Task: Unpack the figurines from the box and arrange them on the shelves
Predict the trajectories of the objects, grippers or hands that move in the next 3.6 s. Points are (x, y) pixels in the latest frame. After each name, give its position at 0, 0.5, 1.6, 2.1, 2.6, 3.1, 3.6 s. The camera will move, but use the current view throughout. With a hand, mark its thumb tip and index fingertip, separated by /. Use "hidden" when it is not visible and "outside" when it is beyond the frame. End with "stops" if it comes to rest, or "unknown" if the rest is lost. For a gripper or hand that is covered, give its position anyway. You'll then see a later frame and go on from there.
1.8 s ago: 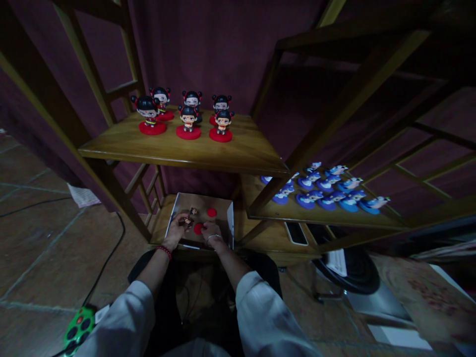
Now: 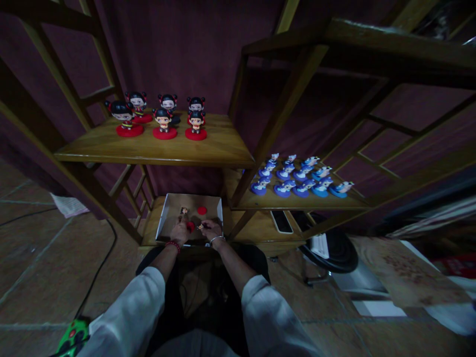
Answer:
small black-haired figurine: (202, 227) (200, 225) (191, 223) (195, 223) (196, 222) (196, 226) (195, 226)
round red figurine base: (190, 226) (189, 225) (179, 222) (183, 222) (185, 223) (185, 225) (185, 226)
left hand: (189, 230)/(190, 221) (187, 225)/(189, 221) (177, 227)/(176, 218) (179, 228)/(179, 219) (182, 229)/(180, 218) (182, 232)/(182, 224) (184, 233)/(182, 226)
right hand: (200, 228)/(201, 223) (199, 227)/(201, 220) (191, 228)/(193, 216) (194, 227)/(196, 215) (196, 228)/(198, 215) (195, 231)/(197, 219) (194, 230)/(195, 220)

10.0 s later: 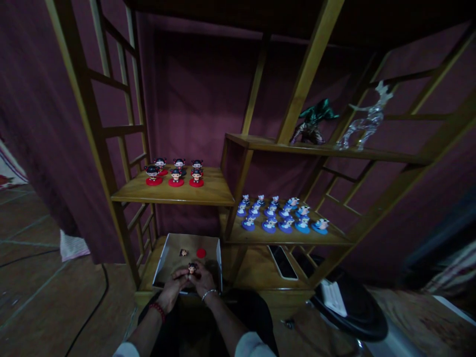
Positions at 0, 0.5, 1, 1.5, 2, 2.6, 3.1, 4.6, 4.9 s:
small black-haired figurine: (192, 269) (193, 270) (193, 265) (191, 262) (195, 255) (194, 251) (193, 242) (194, 220) (196, 209)
round red figurine base: (191, 276) (194, 277) (193, 272) (191, 269) (195, 263) (194, 259) (193, 251) (194, 231) (196, 219)
left hand: (190, 276)/(188, 273) (191, 277)/(191, 269) (187, 273)/(187, 265) (186, 272)/(186, 264) (190, 264)/(189, 256) (189, 261)/(186, 251) (187, 254)/(183, 244) (188, 235)/(186, 222) (187, 223)/(186, 213)
right hand: (191, 278)/(190, 263) (189, 282)/(190, 261) (187, 276)/(189, 260) (189, 276)/(191, 258) (193, 268)/(196, 250) (190, 264)/(194, 243) (190, 257)/(194, 235) (191, 238)/(193, 213) (194, 227)/(196, 204)

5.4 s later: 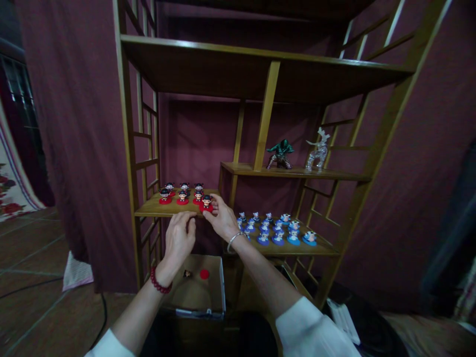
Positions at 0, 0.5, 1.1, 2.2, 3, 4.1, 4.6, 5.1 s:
left hand: (192, 220)/(197, 215) (195, 216)/(198, 212) (195, 216)/(198, 211) (169, 212)/(173, 209) (162, 199)/(160, 189) unknown
right hand: (204, 212)/(208, 196) (209, 205)/(214, 187) (211, 204)/(215, 185) (208, 205)/(213, 186) (210, 198)/(210, 181) (194, 185)/(187, 180) (187, 189)/(181, 187) (183, 194)/(179, 191)

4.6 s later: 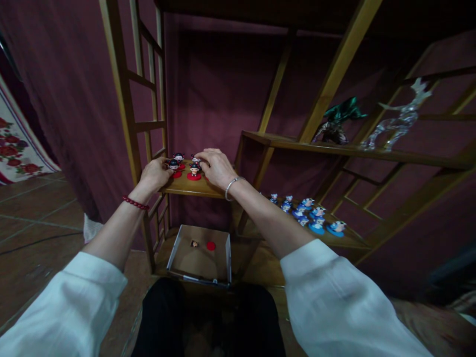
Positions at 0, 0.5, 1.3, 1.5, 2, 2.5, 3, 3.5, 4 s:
right hand: (202, 163)/(194, 159) (196, 168)/(191, 164) (194, 167)/(189, 165) (192, 167)/(188, 164) (196, 162)/(191, 156) (220, 161)/(216, 157) (217, 168)/(214, 163) (215, 169)/(212, 166) (210, 169)/(207, 166)

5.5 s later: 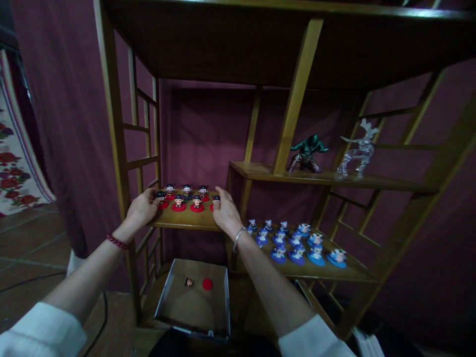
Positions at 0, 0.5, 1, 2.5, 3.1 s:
large-headed figurine on red base: (161, 198) (159, 198) (161, 192) (209, 178) (211, 179)
left hand: (160, 198)/(157, 190) (162, 198)/(159, 194) (165, 192)/(162, 188) (211, 178)/(210, 175) (207, 177)/(208, 174)
right hand: (218, 203)/(216, 188) (217, 203)/(216, 188) (218, 203)/(217, 188) (212, 176)/(209, 167) (213, 177)/(213, 173)

